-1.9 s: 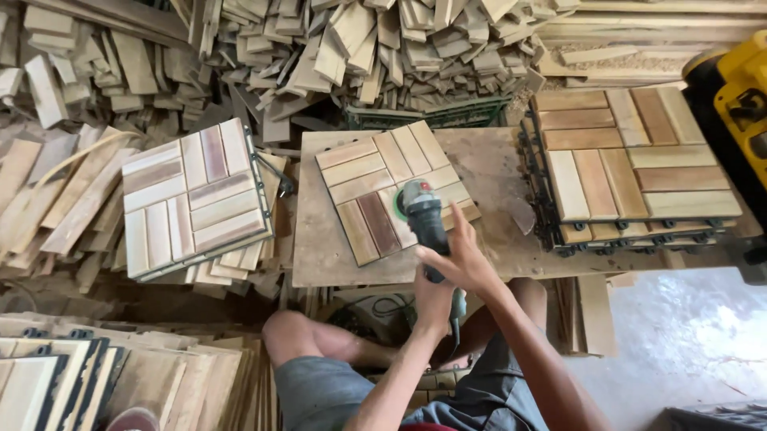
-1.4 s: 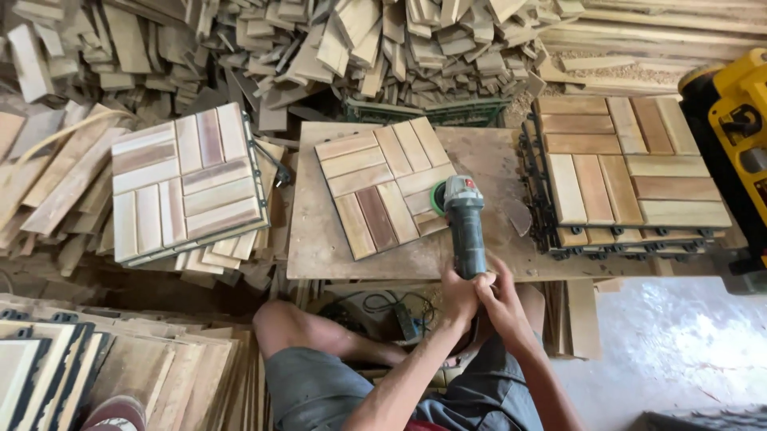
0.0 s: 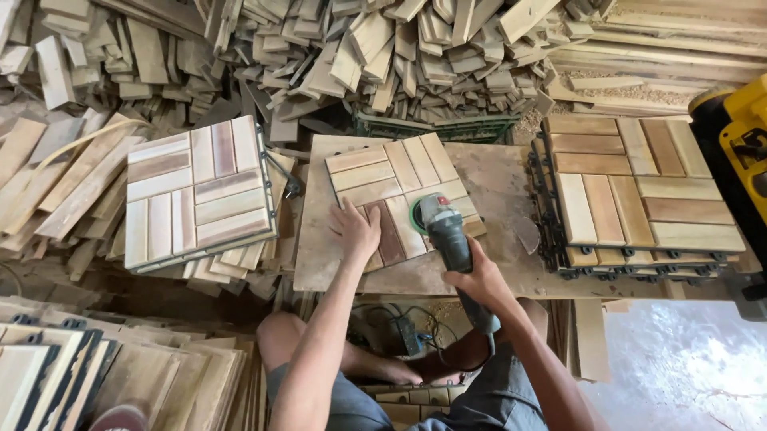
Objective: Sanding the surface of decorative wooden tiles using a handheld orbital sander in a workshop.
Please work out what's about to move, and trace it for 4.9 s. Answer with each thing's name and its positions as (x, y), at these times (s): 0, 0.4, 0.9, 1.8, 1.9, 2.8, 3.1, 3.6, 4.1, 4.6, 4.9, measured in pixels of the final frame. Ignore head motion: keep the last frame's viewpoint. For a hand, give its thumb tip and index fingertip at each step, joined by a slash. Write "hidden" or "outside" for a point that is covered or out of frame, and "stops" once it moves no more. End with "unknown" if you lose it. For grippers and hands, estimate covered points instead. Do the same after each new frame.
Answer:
gray handheld power sander with green pad: (448, 239) (495, 235) (457, 239) (456, 244) (464, 243) (503, 244) (509, 249) (499, 261) (469, 262) (464, 260) (476, 257)
right hand: (437, 280)/(460, 236) (478, 259)/(502, 231) (440, 273)/(464, 235) (436, 281)/(459, 240) (443, 279)/(468, 240) (482, 274)/(508, 245) (491, 277)/(516, 249) (486, 293)/(507, 259) (454, 299)/(474, 259) (452, 296)/(473, 255) (460, 293)/(483, 254)

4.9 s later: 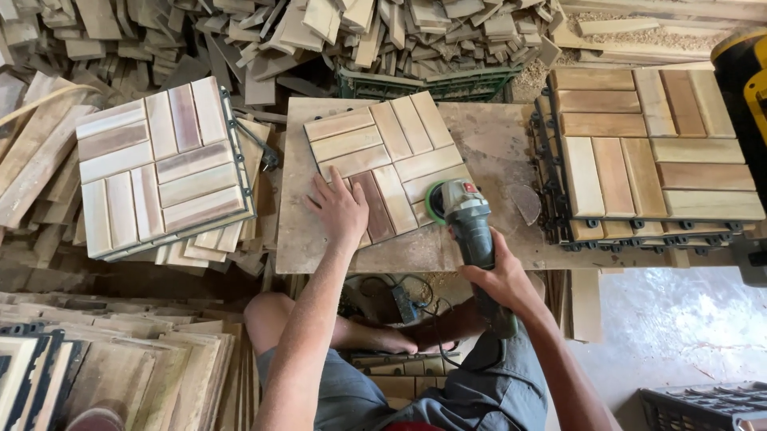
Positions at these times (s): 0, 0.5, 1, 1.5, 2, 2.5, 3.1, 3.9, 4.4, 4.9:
gray handheld power sander with green pad: (472, 233) (494, 229) (507, 219) (455, 228) (474, 209) (466, 208) (485, 200) (445, 205) (493, 196) (438, 199)
right hand: (454, 274)/(479, 229) (475, 263)/(502, 225) (484, 251)/(512, 218) (430, 269)/(454, 224) (451, 248)/(474, 210) (441, 249)/(465, 208) (458, 236)/(485, 201) (424, 245)/(446, 201) (465, 224)/(495, 196) (419, 241)/(443, 195)

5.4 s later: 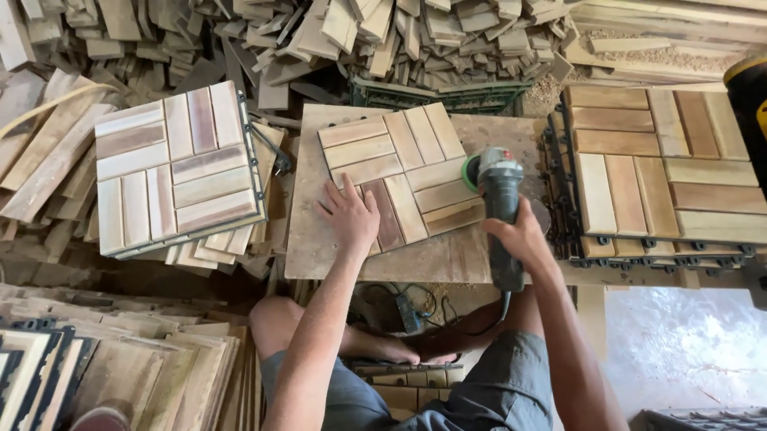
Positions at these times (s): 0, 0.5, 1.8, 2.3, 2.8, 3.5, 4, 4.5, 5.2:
gray handheld power sander with green pad: (501, 200) (445, 201) (468, 191) (495, 186) (470, 190) (478, 188) (466, 190) (458, 191) (452, 196)
right hand: (470, 227)/(498, 201) (423, 239)/(447, 198) (444, 221)/(471, 189) (473, 211)/(501, 185) (445, 221)/(471, 187) (454, 219)/(481, 187) (441, 221)/(465, 190) (432, 224)/(456, 190) (444, 232)/(453, 201)

